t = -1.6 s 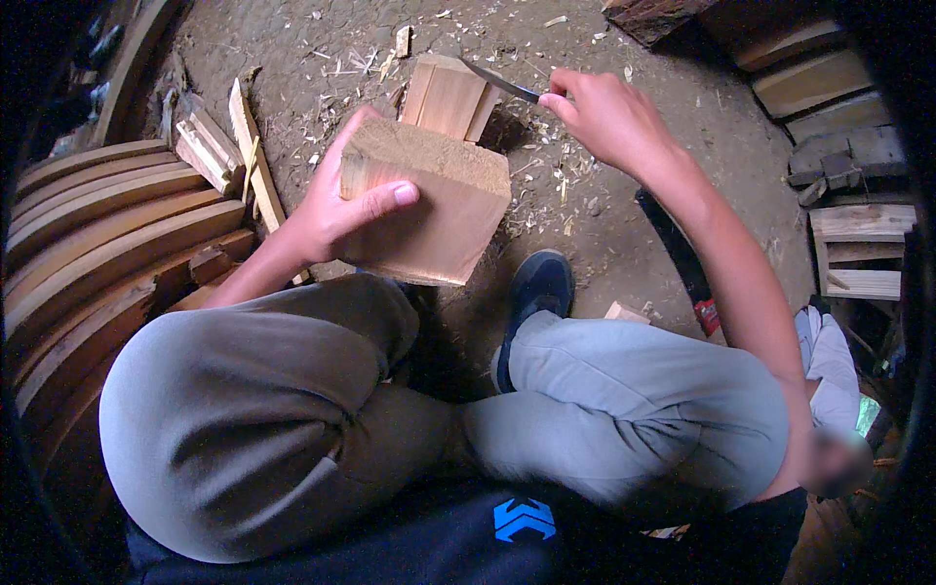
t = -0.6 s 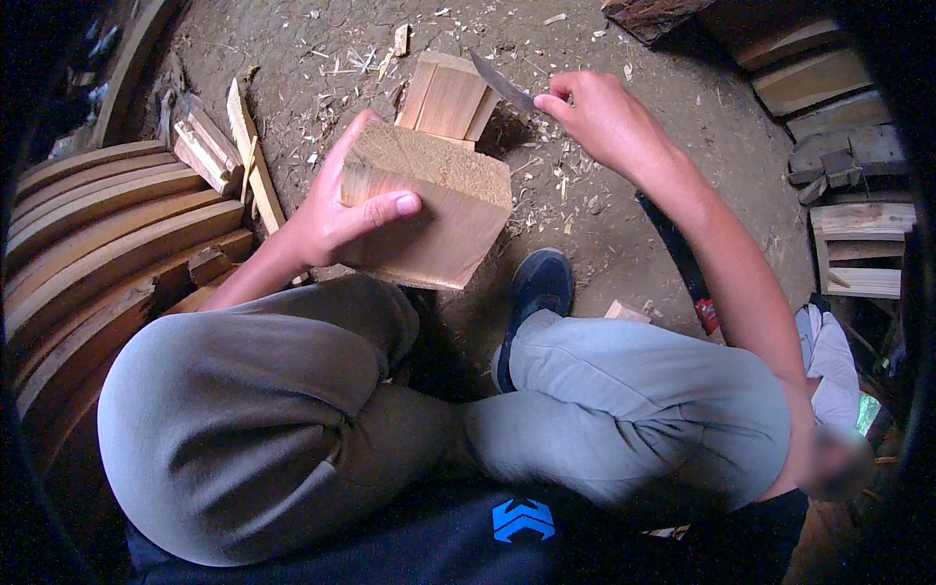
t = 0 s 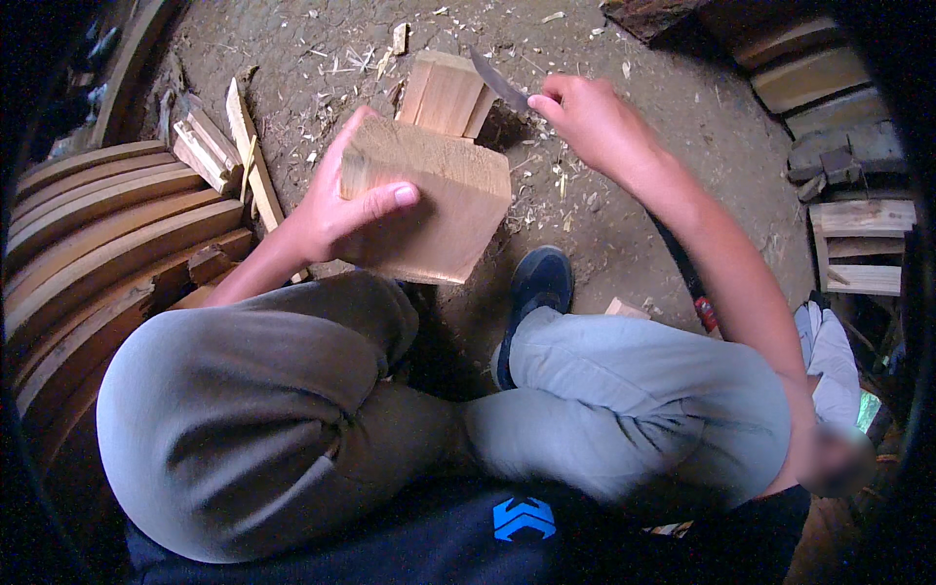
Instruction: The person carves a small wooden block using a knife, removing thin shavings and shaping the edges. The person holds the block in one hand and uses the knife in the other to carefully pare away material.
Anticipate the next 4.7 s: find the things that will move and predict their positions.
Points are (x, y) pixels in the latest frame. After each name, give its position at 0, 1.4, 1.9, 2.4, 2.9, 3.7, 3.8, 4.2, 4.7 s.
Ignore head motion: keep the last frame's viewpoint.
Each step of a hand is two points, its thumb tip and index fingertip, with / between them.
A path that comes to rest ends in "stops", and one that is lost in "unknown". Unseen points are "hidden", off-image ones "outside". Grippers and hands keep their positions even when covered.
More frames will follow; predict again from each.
curved carving knife: (519, 101) (510, 116) (511, 118) (511, 128) (513, 94) (495, 131) (498, 141) (501, 98) (502, 115)
left hand: (414, 193)/(401, 127) (406, 188)/(394, 137) (406, 193)/(393, 134) (407, 186)/(392, 136) (405, 192)/(392, 135) (393, 174)/(384, 132) (394, 174)/(385, 134) (396, 184)/(385, 139) (394, 186)/(385, 141)
right hand: (542, 100)/(556, 107) (528, 123)/(544, 124) (525, 130)/(540, 129) (524, 145)/(540, 143) (532, 103)/(552, 108) (508, 143)/(521, 138) (513, 145)/(527, 143) (517, 104)/(536, 109) (517, 127)/(530, 126)

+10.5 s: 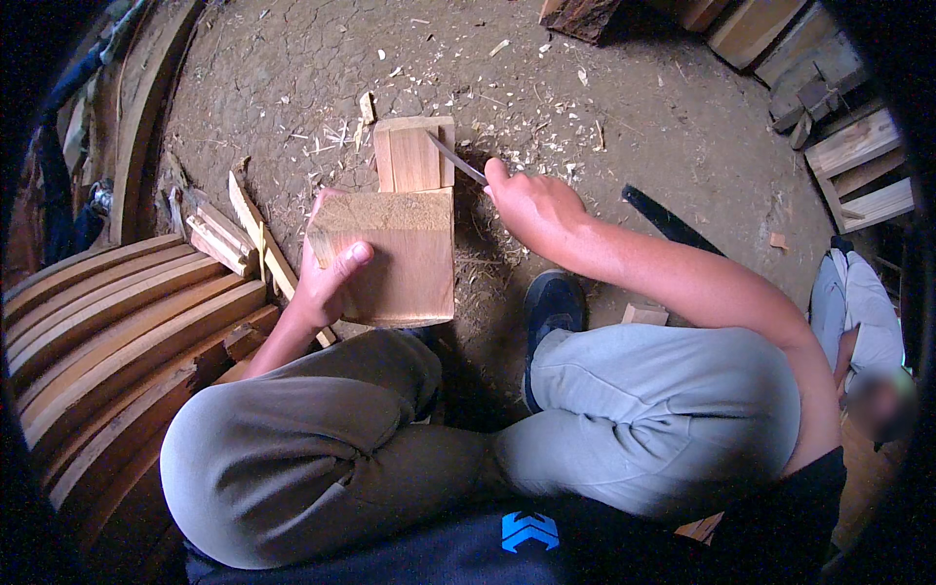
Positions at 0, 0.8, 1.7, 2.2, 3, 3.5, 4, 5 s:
curved carving knife: (478, 177) (484, 178) (480, 178) (486, 193) (499, 188) (492, 144) (492, 198) (498, 168)
right hand: (493, 190)/(509, 182) (496, 191)/(512, 183) (494, 191)/(510, 183) (500, 204)/(515, 197) (521, 198)/(531, 186) (510, 151)/(517, 131) (510, 208)/(518, 192) (511, 180)/(524, 168)

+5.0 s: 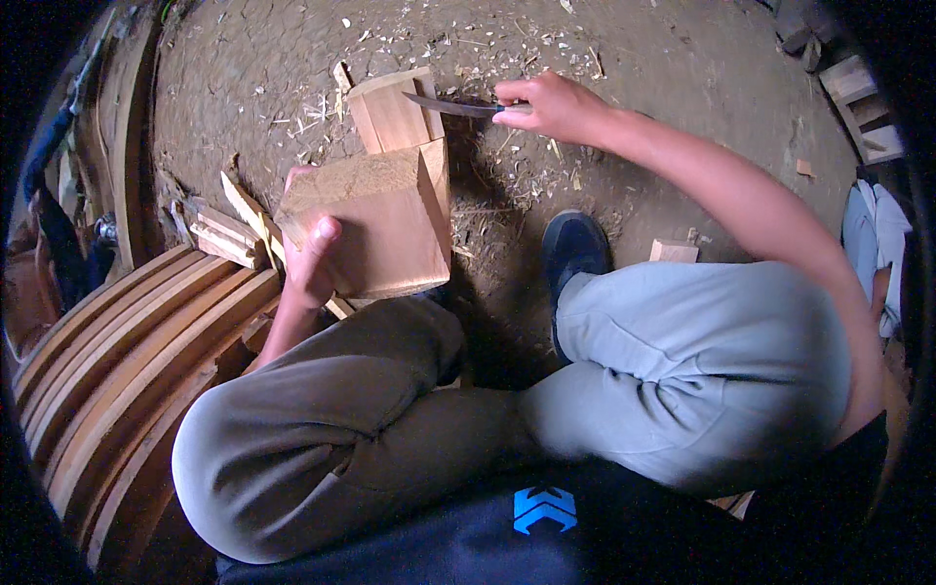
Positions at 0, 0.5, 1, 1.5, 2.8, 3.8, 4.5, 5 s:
left hand: (330, 224)/(323, 177) (325, 221)/(321, 181) (314, 207)/(311, 171) (310, 203)/(302, 168) (318, 208)/(310, 165) stops
right hand: (500, 120)/(513, 105) (498, 121)/(505, 107) (491, 121)/(492, 109) (489, 122)/(492, 110) (497, 125)/(499, 117) (509, 131)/(507, 123) stops

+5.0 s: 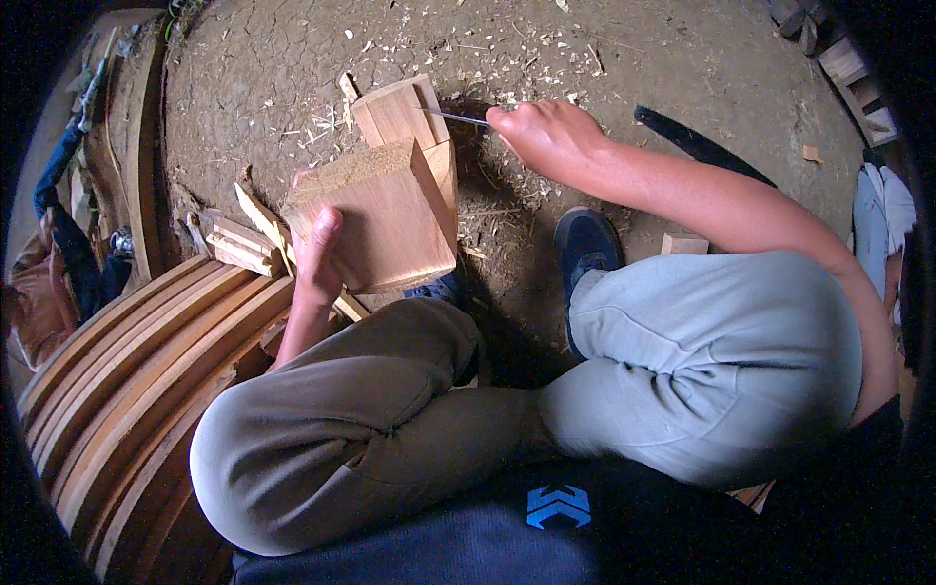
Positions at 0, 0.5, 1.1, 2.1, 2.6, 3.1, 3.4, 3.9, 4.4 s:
curved carving knife: (481, 123) (490, 121) (495, 124) (512, 114) (488, 105) (505, 101) (510, 75) (509, 93) (535, 76)
right hand: (514, 130)/(512, 123) (516, 130)/(516, 120) (519, 133)/(524, 121) (528, 122)/(543, 109) (509, 115)/(515, 99) (527, 108)/(530, 97) (530, 89)/(536, 76) (527, 100)/(532, 89) (551, 80)/(560, 78)

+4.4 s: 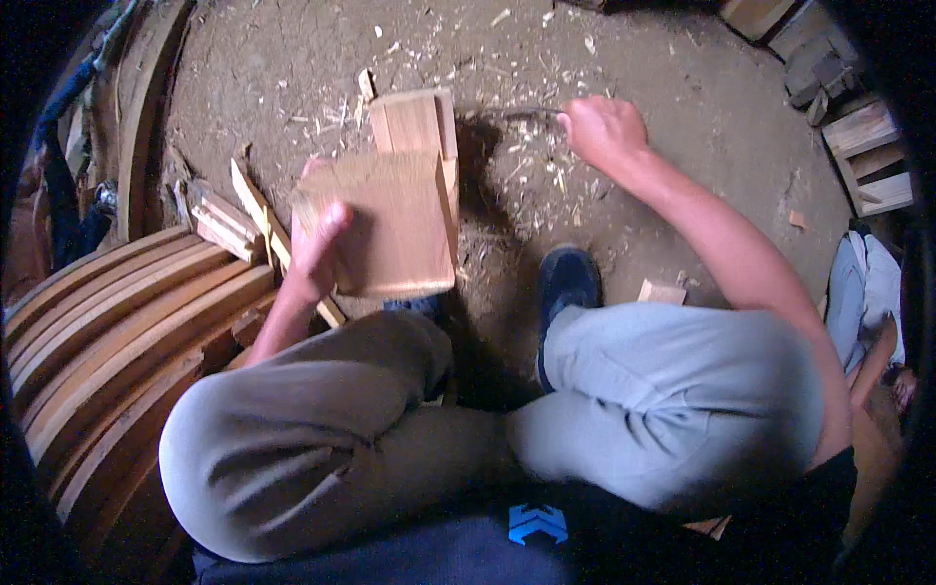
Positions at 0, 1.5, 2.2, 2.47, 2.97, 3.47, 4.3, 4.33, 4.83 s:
notched wooden block: (386, 193) (385, 201) (385, 200) (384, 198) (385, 204) (383, 206) (386, 207) (386, 207) (382, 214)
curved carving knife: (547, 116) (506, 117) (494, 133) (509, 130) (507, 110) (509, 131) (494, 139) (495, 140) (534, 132)
left hand: (344, 214)/(342, 174) (339, 219)/(335, 176) (339, 220)/(337, 171) (340, 212)/(336, 173) (344, 224)/(341, 179) (346, 225)/(345, 182) (350, 228)/(345, 183) (351, 226)/(346, 182) (349, 241)/(347, 188)
right hand: (561, 122)/(570, 121) (526, 119)/(539, 108) (512, 141)/(522, 132) (530, 134)/(537, 126) (526, 114)/(536, 105) (527, 136)/(538, 129) (508, 146)/(519, 137) (510, 147)/(522, 138) (555, 132)/(569, 128)

